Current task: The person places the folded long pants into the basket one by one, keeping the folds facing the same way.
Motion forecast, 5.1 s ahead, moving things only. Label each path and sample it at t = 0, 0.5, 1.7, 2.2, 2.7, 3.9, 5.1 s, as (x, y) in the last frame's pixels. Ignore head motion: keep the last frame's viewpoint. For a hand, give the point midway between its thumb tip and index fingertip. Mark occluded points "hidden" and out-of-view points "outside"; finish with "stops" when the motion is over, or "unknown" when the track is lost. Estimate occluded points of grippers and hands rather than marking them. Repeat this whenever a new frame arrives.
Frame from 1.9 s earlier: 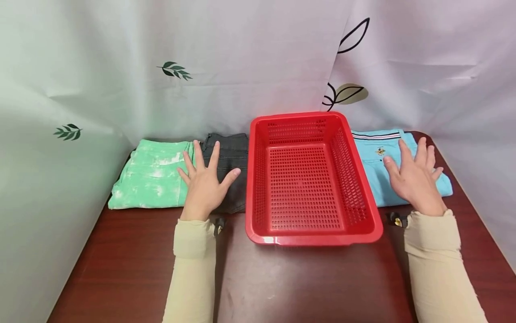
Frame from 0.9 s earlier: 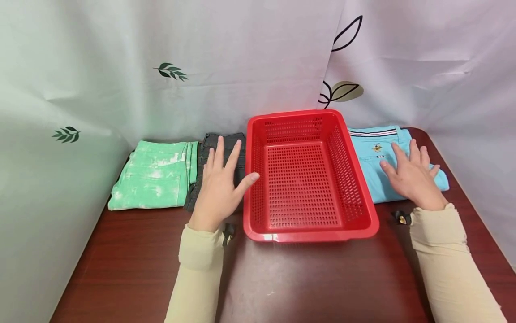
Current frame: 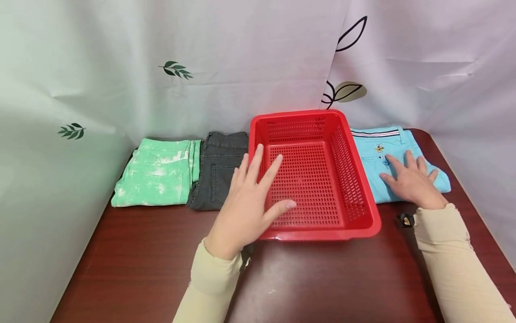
light blue folded pants: (392, 163) (393, 166) (405, 180) (410, 186) (412, 190) (416, 199) (420, 203)
left hand: (286, 179) (316, 193) (391, 249) (402, 270) (404, 271) (397, 249) (405, 243)
right hand: (386, 164) (387, 168) (401, 185) (405, 193) (408, 198) (414, 209) unknown

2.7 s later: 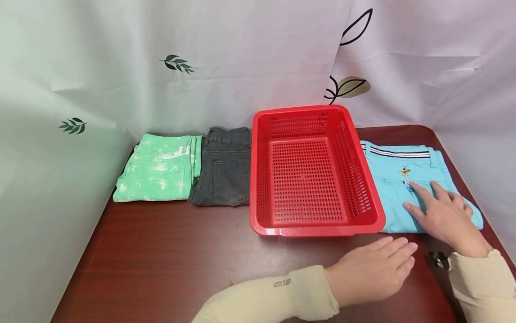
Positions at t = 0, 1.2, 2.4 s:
light blue folded pants: (415, 187) (419, 196) (424, 200)
left hand: (407, 268) (400, 247) (407, 240)
right hand: (411, 195) (417, 206) unknown

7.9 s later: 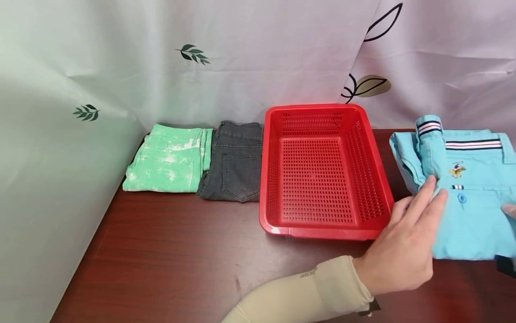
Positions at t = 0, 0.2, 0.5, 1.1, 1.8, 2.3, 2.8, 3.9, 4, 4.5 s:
light blue folded pants: (463, 193) (460, 188) (453, 180) (433, 167) (403, 155) (384, 149) (370, 147) (343, 146) (341, 145) (333, 142)
left hand: (440, 219) (433, 209) (407, 194) (383, 171) (346, 154) (329, 147) (317, 143) (291, 142) (291, 141) (285, 137)

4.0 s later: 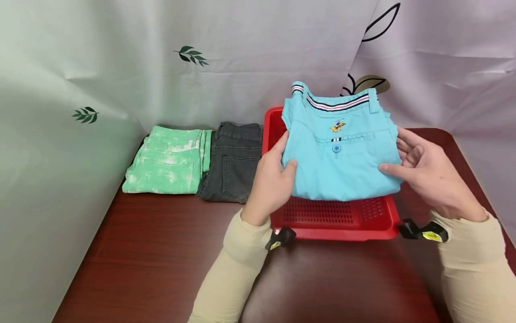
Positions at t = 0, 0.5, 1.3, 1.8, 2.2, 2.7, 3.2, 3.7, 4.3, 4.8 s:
light blue folded pants: (340, 145) (332, 143) (324, 147) (320, 150) (318, 153) (319, 158) (321, 161) stops
left hand: (289, 142) (284, 138) (281, 137) (281, 138) (288, 135) (290, 148) (293, 155) (290, 174) (281, 195) (281, 198)
right hand: (380, 144) (370, 139) (357, 138) (351, 139) (343, 144) (341, 150) (347, 160) (346, 178) (354, 194) (353, 193)

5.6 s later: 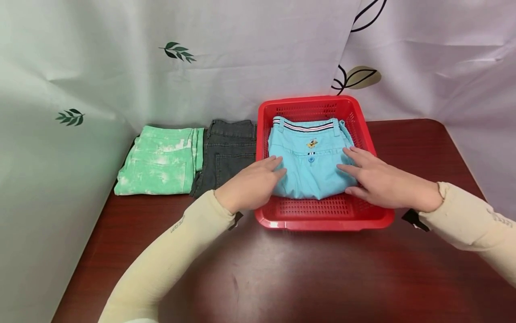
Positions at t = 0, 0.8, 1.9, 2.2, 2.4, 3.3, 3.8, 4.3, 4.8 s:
left hand: (276, 180) (255, 174) (211, 181) (194, 181) (183, 181) (149, 180) (139, 176) (131, 171) (125, 170)
right hand: (342, 184) (344, 168) (328, 179) (316, 186) (304, 192) (240, 225) (217, 232) (202, 231) (200, 220)

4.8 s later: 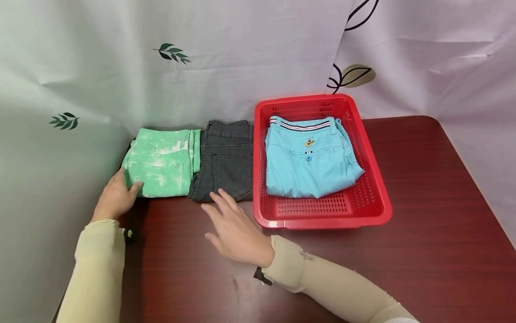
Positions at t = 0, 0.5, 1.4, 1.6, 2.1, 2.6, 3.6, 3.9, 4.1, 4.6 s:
green and white folded pants: (160, 162) (159, 163) (160, 163) (160, 164) (156, 167) (154, 172) (153, 174) stops
left hand: (121, 173) (125, 176) (128, 178) (128, 179) (126, 185) (123, 192) (127, 181) (131, 181) (131, 183) (130, 187)
right hand: (199, 222) (192, 215) (171, 208) (169, 209) (167, 215) (180, 204) (174, 211) stops

